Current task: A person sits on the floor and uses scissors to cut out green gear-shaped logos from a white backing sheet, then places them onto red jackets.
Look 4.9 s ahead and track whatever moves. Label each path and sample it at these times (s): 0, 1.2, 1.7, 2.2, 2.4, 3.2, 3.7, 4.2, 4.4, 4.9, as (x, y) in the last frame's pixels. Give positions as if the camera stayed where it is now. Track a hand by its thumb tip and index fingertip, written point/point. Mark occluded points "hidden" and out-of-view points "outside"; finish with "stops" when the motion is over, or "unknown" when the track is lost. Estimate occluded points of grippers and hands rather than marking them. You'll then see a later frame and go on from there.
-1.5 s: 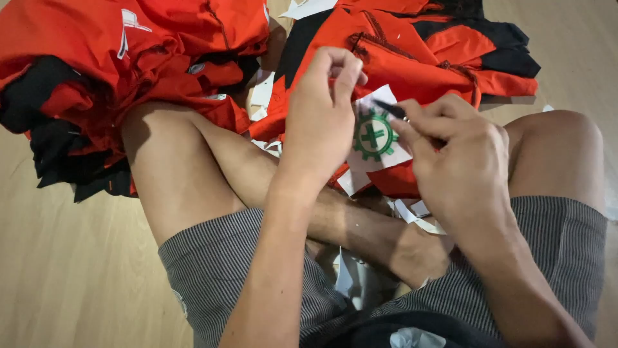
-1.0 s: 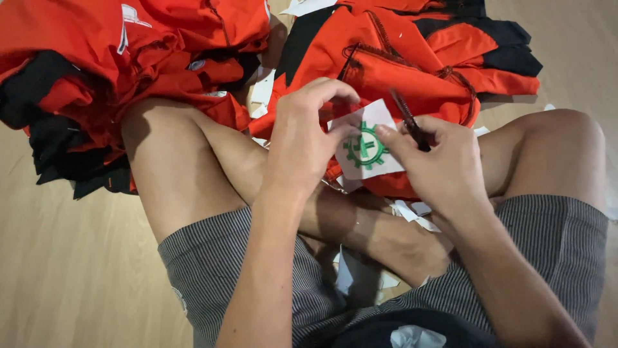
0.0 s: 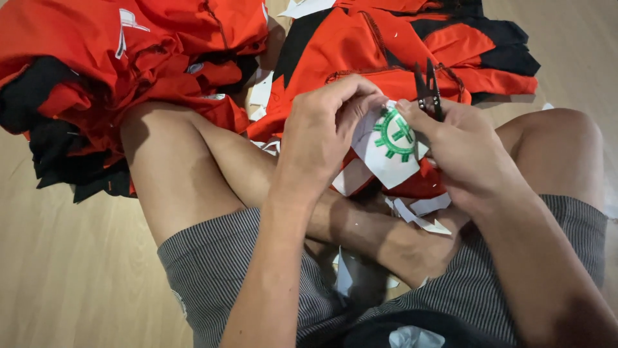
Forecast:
black thread snips: (429, 95) (393, 122) (385, 127) (442, 118) (424, 115) (445, 87) (454, 85) (448, 76) (449, 75) (425, 119)
white backing sheet with green gear logo: (391, 138) (378, 142) (378, 146) (380, 155) (379, 155) (401, 118) (408, 115) (402, 112) (401, 113) (395, 122)
left hand: (377, 101)/(377, 102) (365, 87)/(358, 105) (369, 90)/(362, 109) (335, 70)/(345, 97) (359, 75)/(353, 95) (375, 107)/(371, 108) (396, 124)/(382, 98) (381, 93)/(374, 91) (377, 84)/(370, 89) (376, 81)/(368, 99)
right hand: (407, 108)/(394, 119) (404, 138)/(403, 121) (402, 144)/(393, 124) (410, 122)/(422, 127) (389, 134)/(416, 156) (434, 90)/(422, 104) (440, 87)/(435, 110) (438, 84)/(427, 104) (435, 86)/(425, 101) (421, 125)/(428, 106)

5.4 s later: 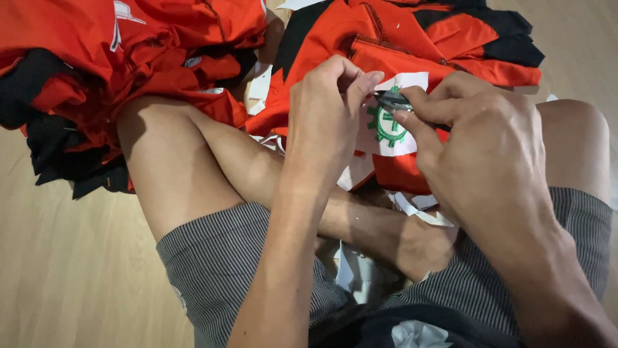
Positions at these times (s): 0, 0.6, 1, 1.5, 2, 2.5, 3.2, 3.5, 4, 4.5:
black thread snips: (398, 102) (456, 66) (443, 105) (434, 86) (433, 83) (443, 84) (421, 86) (414, 90) stops
white backing sheet with green gear logo: (391, 116) (388, 142) (393, 134) (394, 124) (393, 130) (400, 120) (393, 111) (393, 113) stops
left hand: (376, 75)/(365, 95) (348, 70)/(350, 93) (407, 125)/(398, 103) (391, 95)/(392, 88) (418, 90)/(399, 96) (398, 93)/(358, 59) (386, 98)/(387, 87) (386, 101)/(390, 89) (388, 101)/(389, 89) (388, 105)/(392, 91)
right hand: (409, 119)/(415, 107) (467, 74)/(443, 85) (412, 126)/(423, 143) (417, 97)/(413, 120) (415, 99)/(412, 120) (428, 93)/(419, 114) (428, 105)/(426, 78) (427, 107)/(427, 84) stops

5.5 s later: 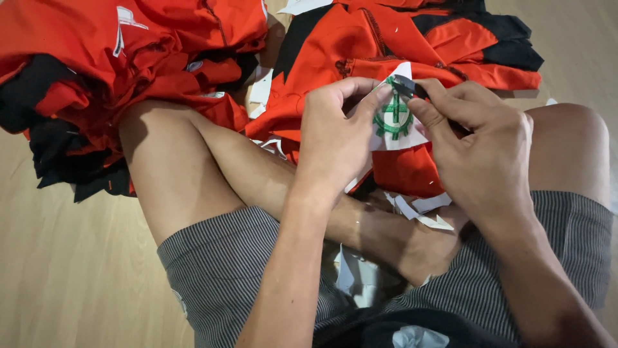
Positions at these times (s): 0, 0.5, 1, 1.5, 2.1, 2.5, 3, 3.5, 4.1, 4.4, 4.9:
black thread snips: (411, 89) (413, 93) (436, 107) (423, 104) (443, 92) (450, 77) (480, 70) (471, 83) (444, 94) (428, 95) (433, 96)
white backing sheet with green gear logo: (395, 110) (397, 112) (391, 114) (383, 113) (384, 107) (385, 114) (387, 119) (387, 124) (378, 134) (372, 133) (373, 130)
left hand: (384, 95)/(388, 94) (386, 97)/(391, 95) (381, 100)/(378, 105) (355, 103)/(372, 88) (366, 77)/(381, 65) (376, 94)/(390, 76) (367, 103)/(377, 100) (387, 79)/(353, 39) (370, 100)/(373, 95) (372, 110)/(366, 98) (374, 101)/(369, 89)
right hand: (417, 107)/(423, 83) (418, 105)/(425, 84) (397, 112)/(410, 106) (396, 105)/(413, 86) (415, 98)/(422, 67) (420, 99)/(413, 77) (457, 63)/(428, 97) (408, 113)/(404, 107) (398, 115)/(391, 116) (389, 115)/(381, 119) (374, 105)/(382, 114)

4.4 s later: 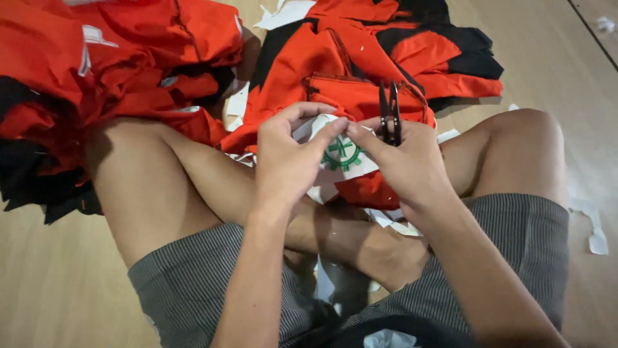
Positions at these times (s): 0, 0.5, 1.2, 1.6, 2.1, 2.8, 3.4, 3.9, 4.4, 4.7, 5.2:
black thread snips: (390, 113) (395, 115) (405, 112) (395, 106) (404, 99) (413, 90) (423, 86) (419, 89) (395, 87) (390, 95) (414, 108)
white backing sheet with green gear logo: (341, 149) (341, 146) (344, 135) (332, 131) (332, 118) (338, 110) (350, 100) (350, 112) (346, 111) (344, 118) (348, 129)
left hand: (339, 128)/(333, 116) (341, 120)/(337, 107) (356, 118)/(321, 98) (337, 112)/(324, 98) (328, 111)/(281, 93) (337, 102)/(340, 106) (344, 99)/(352, 94) (351, 107)/(354, 104) (357, 102)/(348, 103) (355, 109)/(344, 108) (360, 121)/(347, 121)
right hand: (356, 132)/(349, 135) (341, 123)/(350, 131) (367, 117)/(360, 120) (347, 114)/(349, 115) (367, 109)/(360, 106) (367, 106)/(367, 89) (374, 111)/(381, 84) (377, 98)/(384, 96) (366, 91)/(373, 92) (364, 101)/(366, 99) (390, 123)/(393, 108)

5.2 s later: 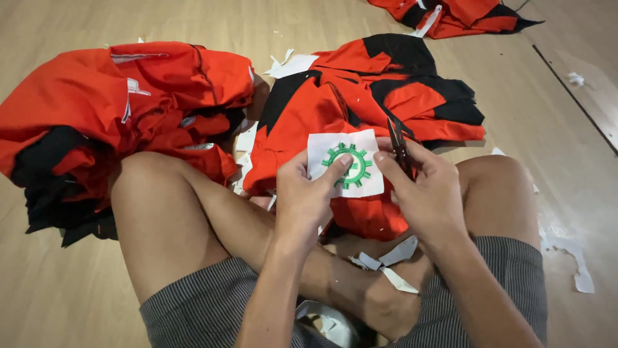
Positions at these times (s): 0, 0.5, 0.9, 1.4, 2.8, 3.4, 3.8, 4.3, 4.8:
black thread snips: (400, 148) (397, 148) (394, 145) (389, 162) (403, 195) (389, 156) (376, 178) (378, 173) (372, 163)
white backing sheet with green gear logo: (346, 164) (336, 157) (341, 160) (335, 238) (329, 169) (327, 134) (323, 148) (327, 142) (325, 140)
left hand: (356, 158)/(345, 157) (335, 153)/(334, 150) (345, 154)/(342, 148) (325, 151)/(316, 151) (335, 183)/(346, 181) (332, 132)/(338, 133) (341, 153)/(344, 158) (340, 147)/(348, 159) (332, 149)/(343, 161)
right hand: (380, 160)/(383, 147) (404, 161)/(397, 147) (400, 158)/(393, 140) (364, 163)/(381, 141) (378, 200)/(377, 218) (385, 173)/(385, 137) (371, 192)/(374, 166) (369, 182)/(373, 151) (364, 173)/(368, 143)

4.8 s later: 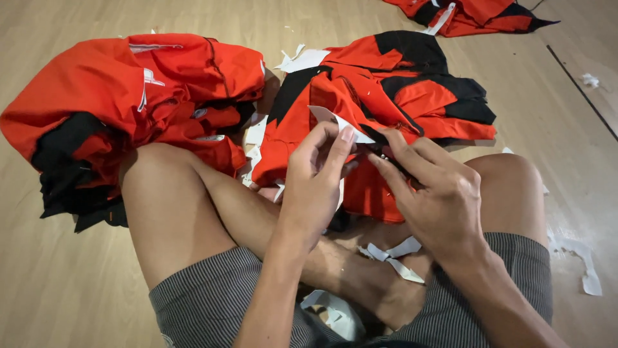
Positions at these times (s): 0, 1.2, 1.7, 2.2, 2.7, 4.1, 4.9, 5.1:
black thread snips: (388, 151) (388, 149) (390, 148) (383, 144) (377, 152) (416, 133) (390, 142) (387, 146)
white backing sheet with green gear logo: (341, 126) (350, 130) (355, 136) (358, 148) (356, 156) (362, 162) (373, 172) (373, 176)
left hand: (348, 135)/(357, 148) (359, 140)/(363, 161) (371, 149)/(378, 160) (383, 163)/(379, 186) (373, 179)/(370, 190) (344, 141)/(344, 128) (359, 145)/(369, 145) (360, 150)/(368, 146)
right hand: (379, 161)/(384, 130) (388, 163)/(390, 140) (397, 163)/(390, 138) (411, 175)/(380, 135) (384, 170)/(379, 141) (392, 140)/(395, 103) (399, 155)/(392, 138) (401, 158)/(394, 143)

